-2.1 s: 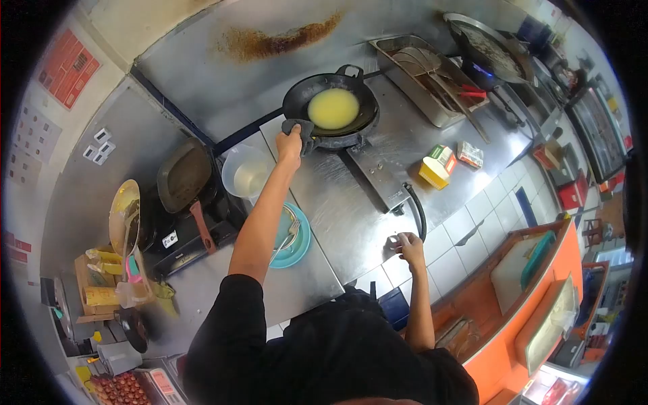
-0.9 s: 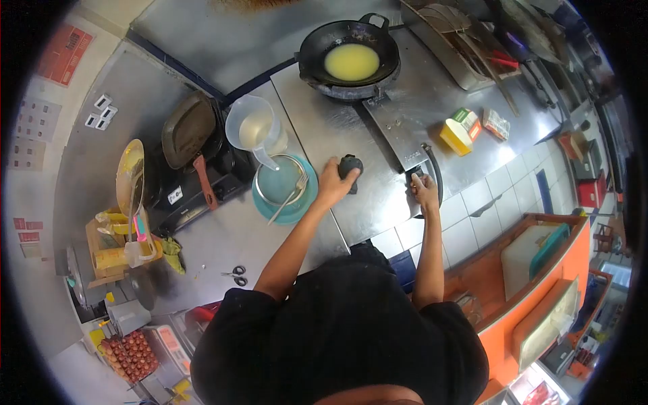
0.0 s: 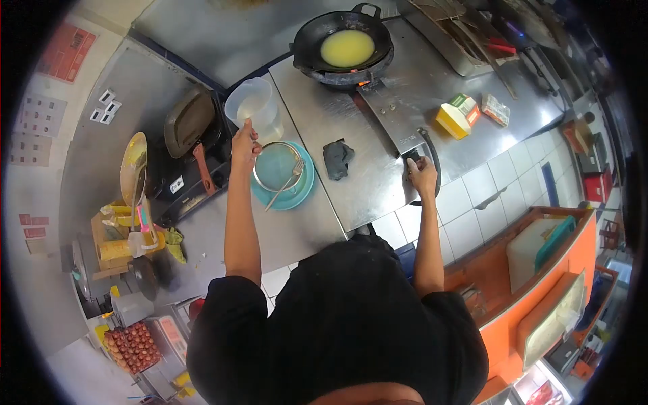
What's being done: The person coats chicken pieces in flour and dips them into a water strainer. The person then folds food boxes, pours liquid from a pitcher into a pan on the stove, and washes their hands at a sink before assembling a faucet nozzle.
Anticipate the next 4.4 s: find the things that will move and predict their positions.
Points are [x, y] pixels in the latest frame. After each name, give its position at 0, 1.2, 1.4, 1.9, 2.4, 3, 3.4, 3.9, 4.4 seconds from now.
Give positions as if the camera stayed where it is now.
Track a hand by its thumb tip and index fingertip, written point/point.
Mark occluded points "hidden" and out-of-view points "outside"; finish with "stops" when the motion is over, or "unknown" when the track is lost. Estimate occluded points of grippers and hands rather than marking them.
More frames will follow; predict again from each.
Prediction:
clear plastic pitcher: [253, 107] [273, 48] [274, 48] [275, 48] [274, 47] [272, 49] [261, 81] [252, 90] hidden
left hand: [247, 119]/[251, 132] [260, 47]/[256, 56] [261, 45]/[257, 53] [262, 44]/[255, 50] [262, 42]/[254, 49] [259, 44]/[250, 51] [234, 69]/[237, 82] [265, 107]/[259, 100] [359, 279]/[363, 273]
right hand: [409, 159]/[416, 162] [408, 161]/[415, 165] [408, 161]/[415, 164] [408, 161]/[416, 163] [410, 160]/[417, 166] [410, 159]/[417, 167] [414, 167]/[420, 170] [441, 299]/[424, 275] outside

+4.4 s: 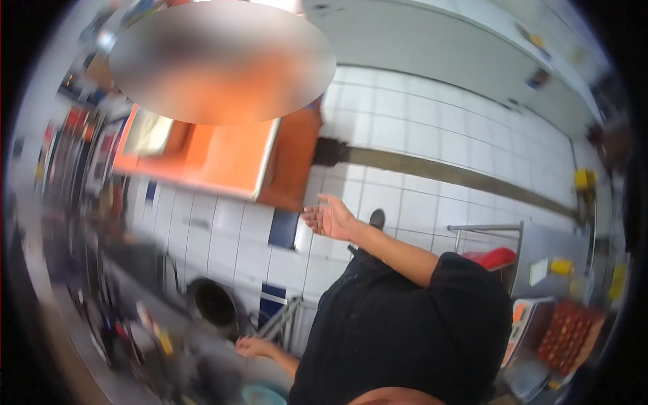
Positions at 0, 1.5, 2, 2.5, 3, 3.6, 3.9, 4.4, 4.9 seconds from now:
left hand: [241, 343]/[238, 341] [530, 141]/[529, 138] [570, 170]/[569, 166] [604, 199]/[603, 202] [615, 202]/[614, 204] [618, 207]/[617, 210] [622, 219]/[621, 223] stops
right hand: [320, 194]/[307, 211] [546, 206]/[545, 208] [560, 226]/[559, 228] [595, 239]/[593, 241] [621, 227]/[620, 227] [620, 222]/[619, 221] stops

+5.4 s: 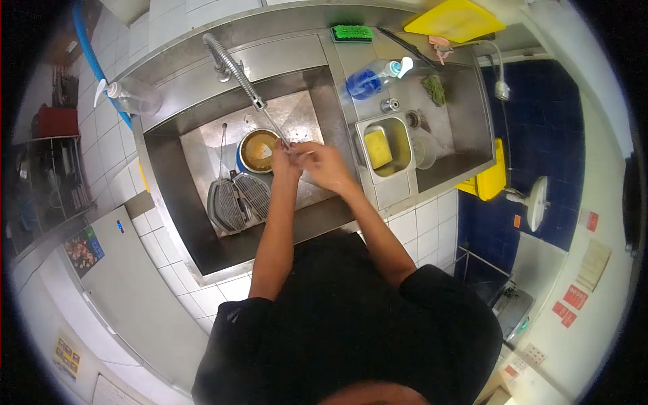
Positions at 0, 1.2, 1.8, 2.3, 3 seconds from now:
chrome faucet nozzle: [390, 105] [323, 135] [333, 144] [317, 136] [271, 119]
chrome faucet handle: [236, 69] [236, 69] [234, 70] [235, 69] [218, 68]
left hand: [277, 138]/[287, 142] [285, 157]/[284, 151] [251, 80]/[240, 62] [253, 62]/[241, 51] [249, 90]/[249, 85]
right hand: [300, 156]/[297, 150] [318, 146]/[319, 120] [323, 157]/[329, 131] [308, 150]/[313, 121] [270, 135]/[270, 105]

